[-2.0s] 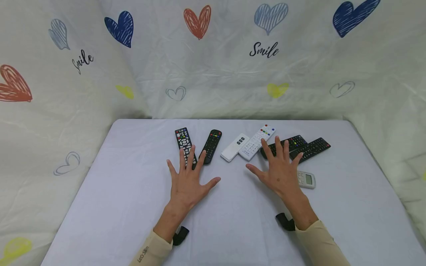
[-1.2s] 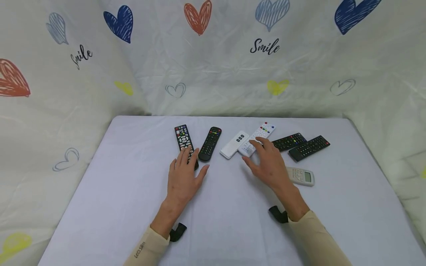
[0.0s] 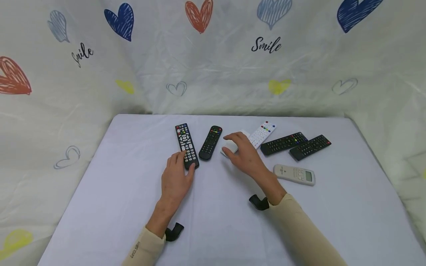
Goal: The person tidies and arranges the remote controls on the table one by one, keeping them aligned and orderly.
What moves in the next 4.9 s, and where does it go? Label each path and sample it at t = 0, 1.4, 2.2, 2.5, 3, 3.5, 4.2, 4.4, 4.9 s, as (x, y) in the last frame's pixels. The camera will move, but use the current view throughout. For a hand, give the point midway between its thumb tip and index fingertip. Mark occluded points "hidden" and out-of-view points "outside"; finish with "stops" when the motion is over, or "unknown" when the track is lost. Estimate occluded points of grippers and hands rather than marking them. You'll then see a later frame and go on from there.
right hand: (228, 144) (212, 139) (205, 137) (203, 136) (199, 134) (196, 134) (194, 135) stops

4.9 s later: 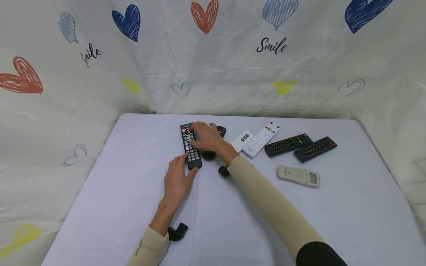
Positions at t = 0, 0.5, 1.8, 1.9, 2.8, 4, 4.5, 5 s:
long black remote with white buttons: (191, 146) (191, 147) (191, 149) (191, 149) (189, 152) (182, 159) (179, 161) (175, 163)
left hand: (198, 161) (196, 163) (195, 163) (195, 163) (193, 167) (184, 175) (180, 177) (176, 179)
right hand: (195, 135) (197, 137) (195, 134) (194, 135) (194, 138) (189, 145) (185, 147) (182, 150)

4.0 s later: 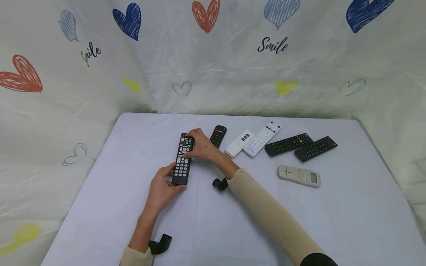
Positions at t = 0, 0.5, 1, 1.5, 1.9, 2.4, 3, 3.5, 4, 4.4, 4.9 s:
long black remote with white buttons: (183, 159) (179, 161) (175, 162) (172, 164) (170, 164) (167, 165) stops
left hand: (185, 175) (180, 177) (177, 179) (173, 180) (171, 181) (168, 182) (165, 182) (165, 182) (164, 182) (164, 181) (168, 173)
right hand: (189, 145) (186, 147) (182, 149) (180, 150) (177, 151) (174, 151) (171, 152) (171, 152) (172, 152) (172, 150) (182, 141)

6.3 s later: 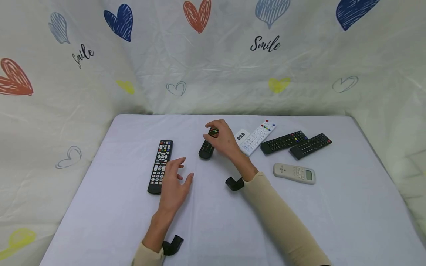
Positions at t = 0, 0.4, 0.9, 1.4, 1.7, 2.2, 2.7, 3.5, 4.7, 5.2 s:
short rounded black remote: (210, 143) (210, 143) (210, 143) (210, 143) (210, 143) (210, 142) (209, 145) (208, 147) (200, 152) (197, 155)
left hand: (194, 167) (199, 165) (201, 163) (204, 160) (205, 159) (208, 157) (208, 158) (208, 159) (202, 166) (199, 170)
right hand: (210, 131) (215, 130) (221, 130) (223, 130) (223, 130) (220, 130) (218, 134) (216, 137) (207, 143) (204, 146)

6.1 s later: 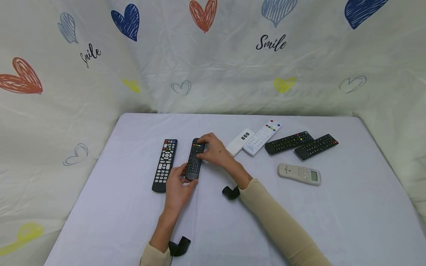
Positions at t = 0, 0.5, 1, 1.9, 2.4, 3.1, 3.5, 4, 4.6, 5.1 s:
left hand: (197, 173) (194, 175) (192, 176) (192, 177) (191, 176) (202, 170) (213, 169) (221, 169) (226, 169) (229, 167)
right hand: (202, 149) (198, 151) (196, 152) (195, 155) (195, 153) (211, 140) (221, 136) (231, 134) (243, 133) (251, 132)

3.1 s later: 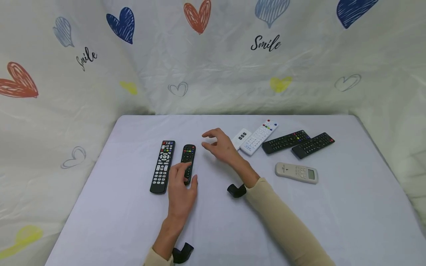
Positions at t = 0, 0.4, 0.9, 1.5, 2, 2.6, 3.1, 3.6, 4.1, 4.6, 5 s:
left hand: (200, 171) (211, 169) (219, 170) (224, 169) (226, 167) (228, 162) (232, 158) stops
right hand: (208, 140) (217, 136) (228, 134) (240, 133) (248, 132) (255, 132) (253, 133) (246, 136) (241, 140) (239, 140) (238, 138)

